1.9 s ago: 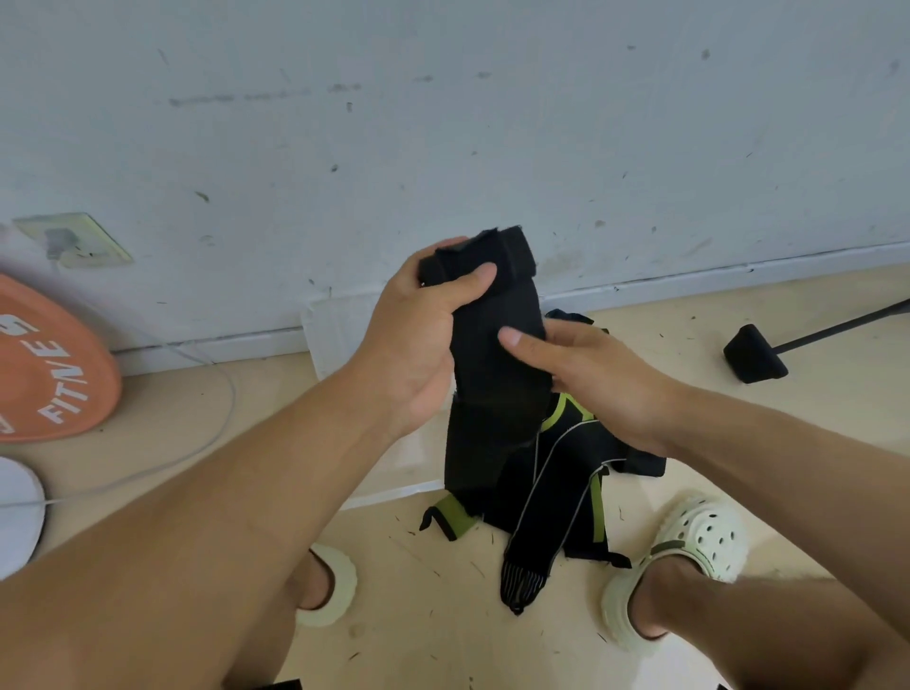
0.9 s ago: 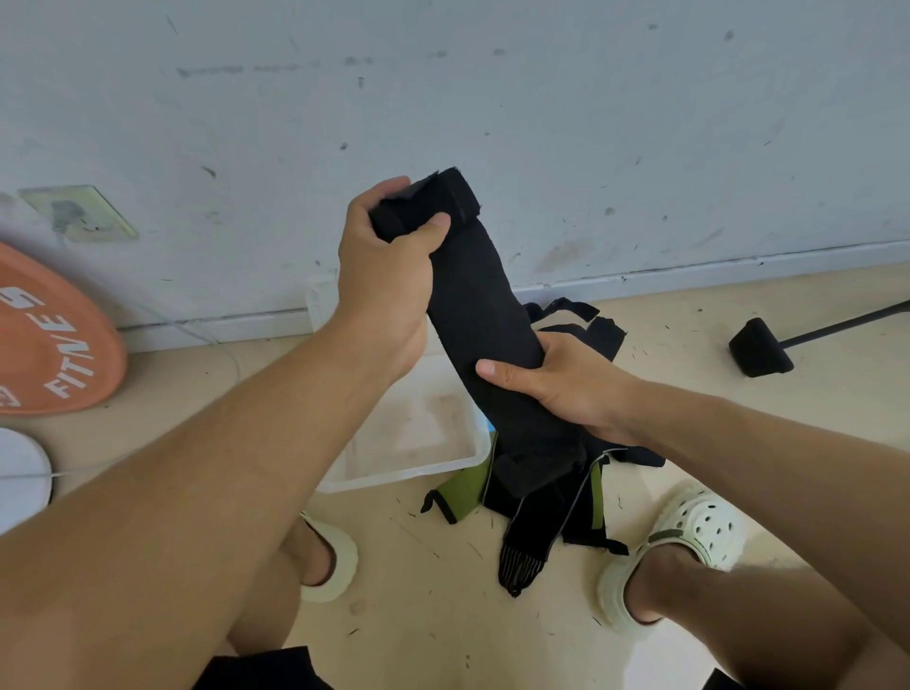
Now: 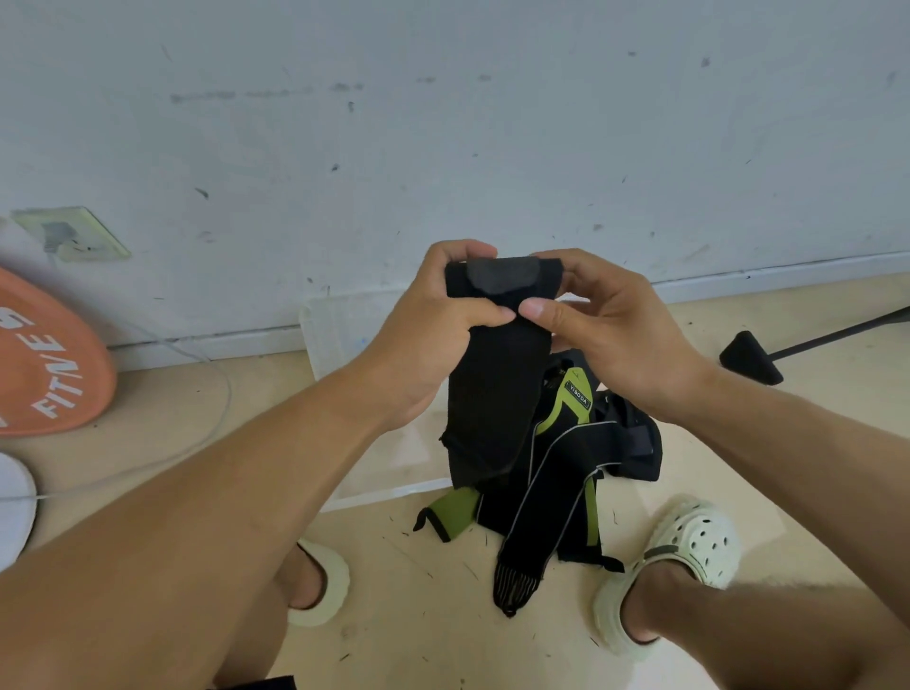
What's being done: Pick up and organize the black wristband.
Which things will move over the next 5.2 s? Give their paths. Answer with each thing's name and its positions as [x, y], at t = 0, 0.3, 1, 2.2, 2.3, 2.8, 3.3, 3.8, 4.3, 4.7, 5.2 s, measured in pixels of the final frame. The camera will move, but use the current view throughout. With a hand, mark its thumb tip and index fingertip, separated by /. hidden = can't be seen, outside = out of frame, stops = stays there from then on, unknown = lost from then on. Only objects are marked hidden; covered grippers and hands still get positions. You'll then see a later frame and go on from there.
black wristband: [500, 353] [515, 352] [513, 356] [513, 367] [513, 363] [530, 361] [511, 344] [514, 357] [501, 343] [513, 362] [509, 360]
left hand: [506, 310]/[502, 258] [536, 264]/[544, 278] [520, 331]/[516, 272] [492, 354]/[516, 286] [498, 357]/[517, 293] [527, 286]/[538, 297] [502, 348]/[518, 273] [544, 309]/[522, 292] [519, 317]/[504, 269] [525, 325]/[513, 274] [521, 324]/[502, 275]
right hand: [528, 304]/[516, 271] [539, 298]/[532, 256] [544, 311]/[529, 269] [542, 341]/[522, 298] [538, 344]/[531, 290] [544, 342]/[552, 282] [544, 317]/[518, 290] [536, 346]/[545, 278] [543, 300]/[509, 288] [544, 325]/[518, 284] [536, 338]/[524, 274]

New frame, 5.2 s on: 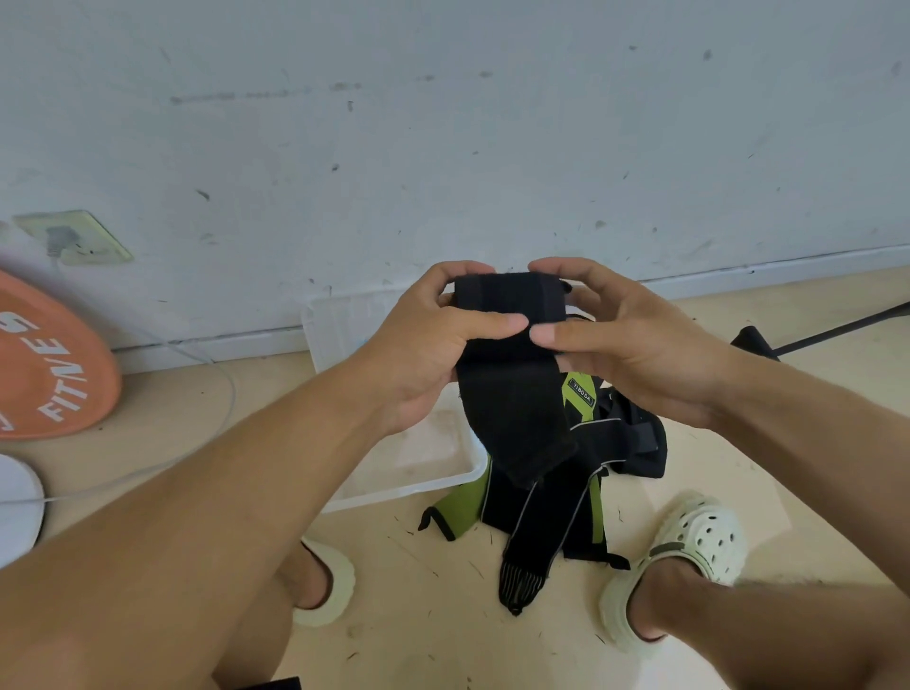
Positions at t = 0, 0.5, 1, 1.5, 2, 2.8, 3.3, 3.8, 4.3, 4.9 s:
black wristband: [512, 359] [523, 355] [529, 298] [526, 313] [505, 324] [490, 401] [442, 526] [375, 489] [375, 511] [354, 499]
left hand: [523, 322]/[504, 273] [527, 351]/[511, 272] [507, 287]/[506, 270] [523, 291]/[510, 287] [523, 383]/[481, 286] [491, 431]/[493, 349] [362, 461]/[400, 383] [318, 502]/[327, 446] [306, 469]/[335, 423] [316, 448]/[323, 423]
right hand: [539, 336]/[527, 272] [548, 293]/[520, 293] [557, 306]/[548, 249] [549, 325]/[541, 272] [520, 317]/[503, 321] [476, 391]/[468, 385] [441, 539]/[457, 503] [384, 496]/[402, 463] [379, 512]/[403, 488] [360, 487]/[375, 476]

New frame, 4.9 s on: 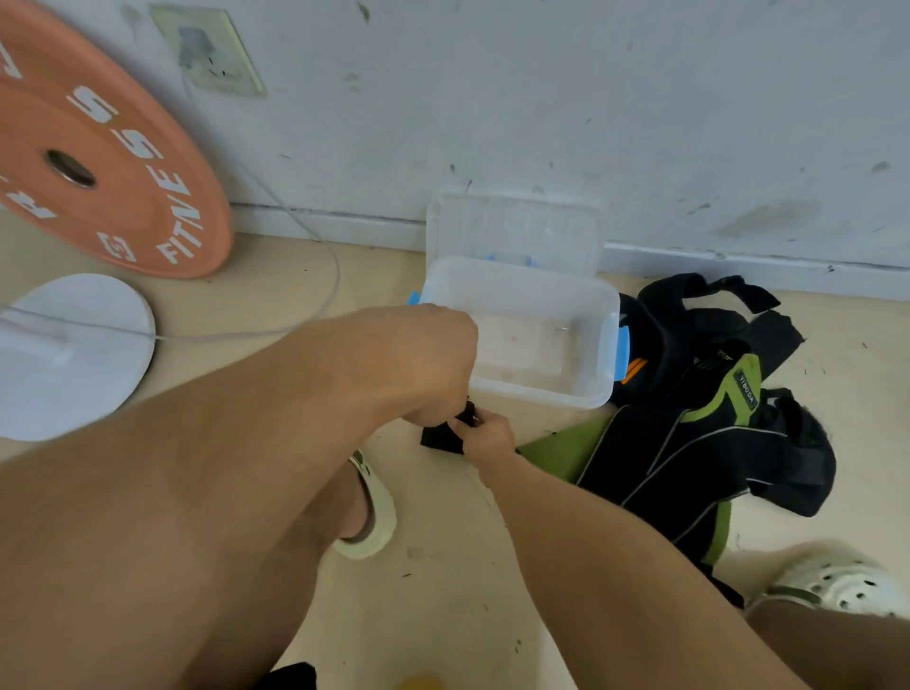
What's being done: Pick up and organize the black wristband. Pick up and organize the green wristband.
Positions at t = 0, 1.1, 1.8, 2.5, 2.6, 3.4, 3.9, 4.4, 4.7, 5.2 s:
black wristband: [448, 432] [503, 476] stops
green wristband: [734, 390] [750, 403] [832, 507] [727, 405] [726, 405] [715, 399] [699, 436] [748, 428] [729, 420] [718, 429]
green wristband: [719, 529] [719, 529] [719, 529] [733, 413] [725, 412] [706, 428] [851, 452] [905, 433] outside outside
left hand: [447, 381]/[454, 350] [666, 452]/[690, 395] [881, 383]/[786, 420] [720, 406]/[739, 385] [716, 402]/[732, 386] [716, 373]/[736, 370] [747, 375]/[764, 398] [773, 382]/[790, 391] [759, 365]/[777, 368] [697, 365]/[725, 375]
right hand: [451, 418]/[465, 410] [706, 444]/[712, 440] outside [754, 453]/[727, 415] [724, 452]/[715, 438] [718, 417]/[734, 433] [866, 442]/outside [909, 442]/outside outside outside

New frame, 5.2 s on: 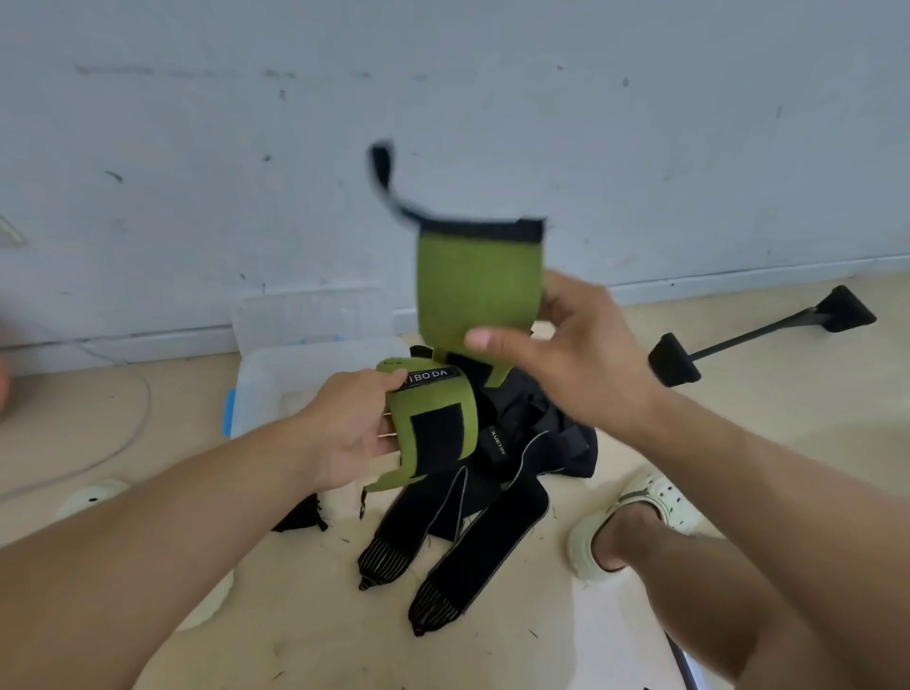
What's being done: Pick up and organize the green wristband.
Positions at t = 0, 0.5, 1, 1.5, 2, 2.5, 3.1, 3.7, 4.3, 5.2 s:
green wristband: [431, 420] [412, 368] [407, 348] [396, 379] [417, 391] [422, 388] [440, 394] [429, 318] [407, 340] [412, 352]
green wristband: [479, 292] [443, 440] [481, 432] [473, 418] [482, 390] [476, 372] [526, 386] [449, 396] [467, 501] [466, 479]
left hand: [401, 381]/[425, 383] [429, 407]/[436, 390] [395, 391]/[418, 365] [396, 352]/[402, 350] [413, 355]/[407, 353] [424, 347]/[419, 348] [436, 341]/[435, 344] [436, 340]/[432, 327] [383, 287]/[385, 300] [399, 332]/[409, 311]
right hand: [474, 342]/[476, 305] [537, 379]/[492, 373] [517, 446]/[528, 427] [548, 386]/[541, 381] [523, 384]/[493, 368] [487, 360]/[489, 347] [532, 314]/[507, 315] [477, 329]/[458, 322] [446, 365]/[445, 358] [462, 346]/[451, 364]

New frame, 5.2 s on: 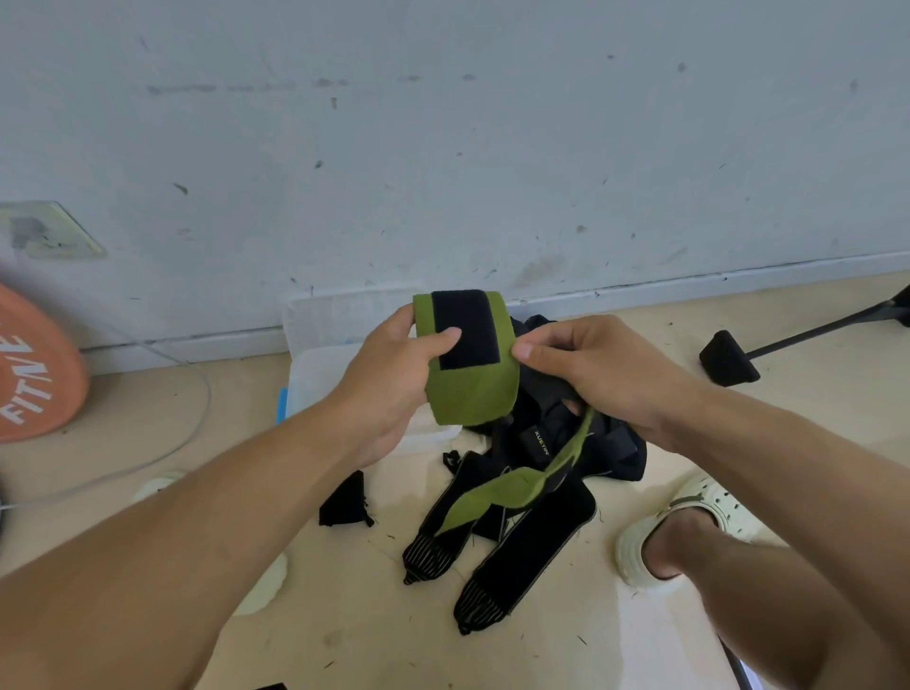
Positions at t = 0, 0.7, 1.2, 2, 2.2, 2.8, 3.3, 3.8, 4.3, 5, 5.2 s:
green wristband: [466, 353] [451, 346] [476, 311] [480, 325] [481, 326] [487, 338] [501, 432] [542, 404] [544, 407] [493, 377] [499, 402]
green wristband: [523, 481] [481, 434] [483, 422] [481, 434] [480, 434] [480, 435] [430, 492] [409, 471] [460, 482] [442, 490] [425, 490]
left hand: [453, 333]/[463, 312] [444, 318]/[404, 279] [466, 318]/[425, 259] [497, 347]/[458, 267] [488, 349]/[450, 265] [487, 345]/[461, 349] [523, 398]/[511, 421] [482, 314]/[410, 365] [503, 357]/[501, 393] [521, 373]/[521, 339] [511, 355]/[526, 352]
right hand: [518, 347]/[507, 364] [493, 369]/[494, 374] [504, 339]/[511, 340] [504, 351]/[519, 350] [504, 348]/[533, 343] [506, 347]/[513, 380] [514, 348]/[502, 393] [581, 398]/[578, 418] [541, 415]/[525, 367] [515, 346]/[523, 338] [531, 357]/[520, 312]

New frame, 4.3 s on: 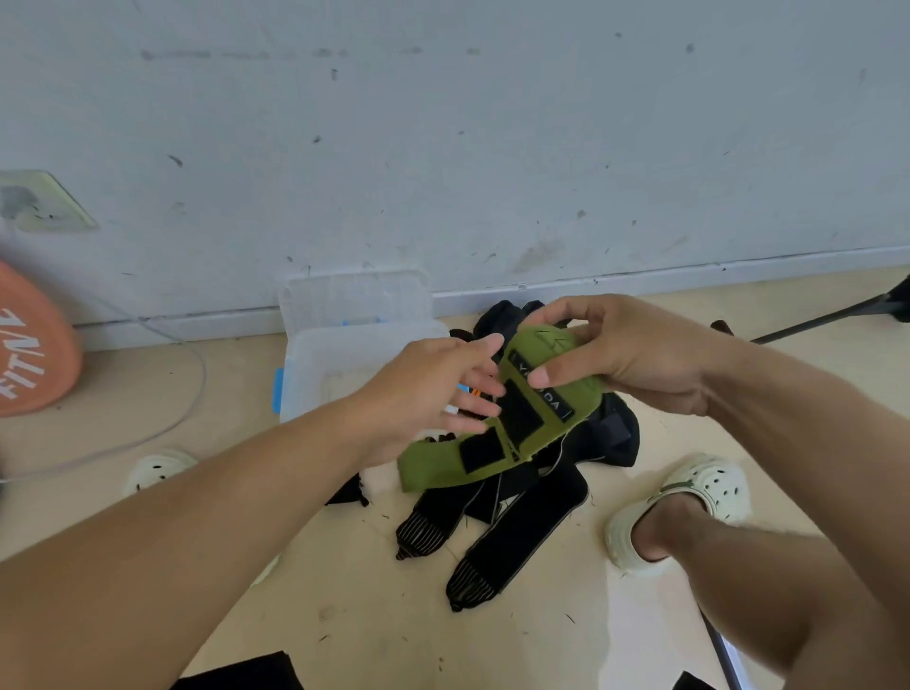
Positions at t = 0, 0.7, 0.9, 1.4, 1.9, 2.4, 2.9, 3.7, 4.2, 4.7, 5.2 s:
green wristband: [540, 387] [491, 356] [497, 380] [505, 403] [499, 409] [483, 372] [494, 386] [484, 382] [482, 389] [475, 381] [479, 403]
green wristband: [455, 460] [437, 466] [421, 465] [423, 477] [430, 476] [402, 466] [418, 472] [414, 462] [422, 469] [424, 472] hidden
left hand: [501, 337]/[498, 374] [519, 352]/[519, 318] [510, 333]/[524, 332] [500, 339]/[516, 353] [489, 331]/[503, 336] [478, 350]/[485, 312] [485, 301]/[497, 325] [479, 327]/[489, 318] [464, 311]/[470, 317] [475, 323]/[474, 315] [482, 353]/[487, 334]
right hand: [538, 394]/[523, 348] [514, 324]/[521, 318] [529, 335]/[519, 292] [512, 379]/[512, 340] [497, 357]/[499, 326] [515, 353]/[503, 326] [499, 342]/[518, 313] [513, 339]/[508, 304] [498, 352]/[496, 307] [522, 317]/[497, 303] [510, 355]/[496, 332]

